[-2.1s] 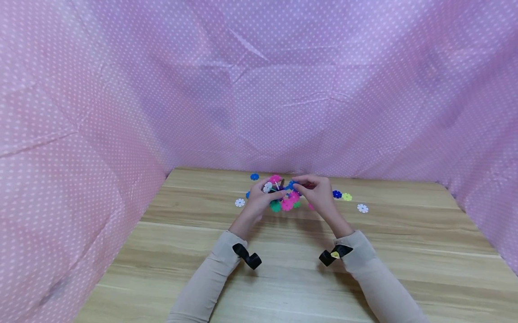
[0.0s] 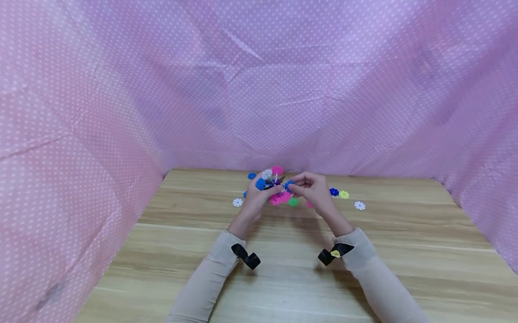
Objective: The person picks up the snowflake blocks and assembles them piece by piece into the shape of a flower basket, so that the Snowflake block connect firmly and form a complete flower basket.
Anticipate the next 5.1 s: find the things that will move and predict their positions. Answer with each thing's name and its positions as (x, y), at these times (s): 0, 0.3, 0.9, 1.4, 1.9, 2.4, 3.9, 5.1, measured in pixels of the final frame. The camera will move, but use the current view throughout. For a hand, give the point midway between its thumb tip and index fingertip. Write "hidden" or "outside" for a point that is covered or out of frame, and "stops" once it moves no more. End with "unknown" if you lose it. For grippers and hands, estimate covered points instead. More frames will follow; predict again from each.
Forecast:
multicolored snowflake block assembly: (274, 186) (273, 187) (274, 189) (276, 191) (277, 192) (275, 192) (277, 196) (284, 187)
light blue snowflake block: (289, 186) (289, 189) (289, 191) (290, 194) (291, 194) (289, 194) (290, 200) hidden
pink snowflake block: (308, 205) (308, 205) (308, 205) (312, 206) (307, 192) (291, 181) (290, 187) hidden
right hand: (289, 185) (290, 185) (311, 202) (310, 208) (306, 192) (291, 180) (289, 188) (283, 195)

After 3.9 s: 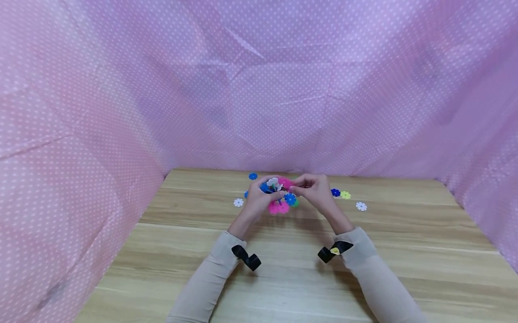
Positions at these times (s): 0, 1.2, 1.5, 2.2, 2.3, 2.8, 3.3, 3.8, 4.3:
multicolored snowflake block assembly: (277, 195) (283, 185) (290, 182) (292, 186) (291, 186) (283, 185) (280, 185) stops
left hand: (282, 186) (279, 174) (281, 174) (285, 181) (285, 181) (279, 177) stops
right hand: (289, 187) (282, 193) (289, 187) (297, 186) (297, 187) (306, 187) (316, 196) (318, 200) (316, 202)

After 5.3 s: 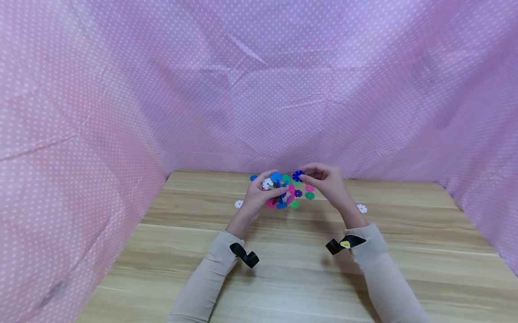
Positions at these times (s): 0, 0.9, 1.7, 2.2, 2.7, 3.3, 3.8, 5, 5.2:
multicolored snowflake block assembly: (278, 190) (280, 192) (277, 189) (273, 181) (270, 184) (267, 184) (269, 185) (273, 189) (275, 189)
dark blue snowflake block: (298, 176) (291, 180) (288, 180) (291, 177) (287, 183) (283, 182) (285, 186) (289, 192) (291, 191)
light green snowflake block: (295, 204) (295, 204) (295, 204) (295, 204) (295, 204) (295, 204) (293, 204) (295, 180) (294, 180)
left hand: (280, 180) (281, 181) (281, 179) (274, 174) (272, 174) (268, 173) (269, 176) (274, 180) (276, 180)
right hand: (299, 175) (292, 179) (291, 181) (293, 178) (291, 182) (295, 202) (292, 206) (294, 179) (292, 178)

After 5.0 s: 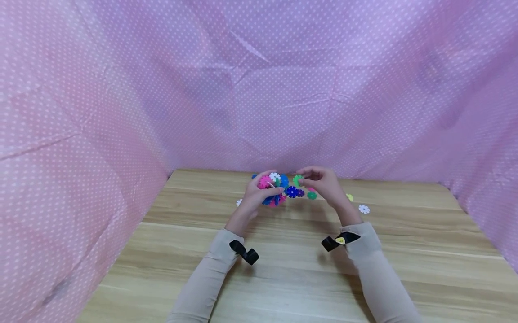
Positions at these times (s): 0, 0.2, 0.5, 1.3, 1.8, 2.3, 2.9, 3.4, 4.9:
right hand: (297, 179) (295, 178) (296, 177) (294, 176) (292, 177) (293, 177) (293, 178) (304, 176) (311, 205)

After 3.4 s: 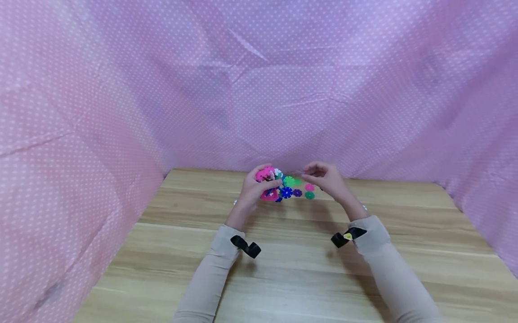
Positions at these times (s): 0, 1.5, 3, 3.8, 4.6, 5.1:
dark blue snowflake block: (286, 192) (285, 197) (289, 201) (290, 202) (283, 196) (282, 200)
light green snowflake block: (289, 182) (289, 187) (294, 191) (294, 192) (292, 190) (292, 195)
dark green snowflake block: (310, 195) (310, 202) (290, 180) (286, 181) (291, 179) (295, 185)
right hand: (302, 176) (309, 205) (290, 178) (287, 179) (291, 176) (298, 173)

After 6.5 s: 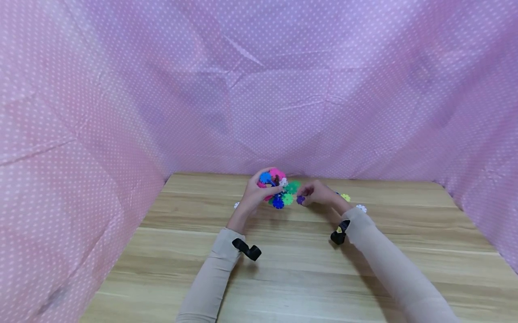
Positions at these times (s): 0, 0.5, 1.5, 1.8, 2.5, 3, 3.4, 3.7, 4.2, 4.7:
purple snowflake block: (300, 199) (301, 192) (293, 180) (292, 180) (288, 181) (290, 178) (292, 184) stops
right hand: (299, 201) (301, 193) (293, 178) (292, 178) (289, 180) (291, 178) (299, 177) (318, 180) (341, 195) (343, 200)

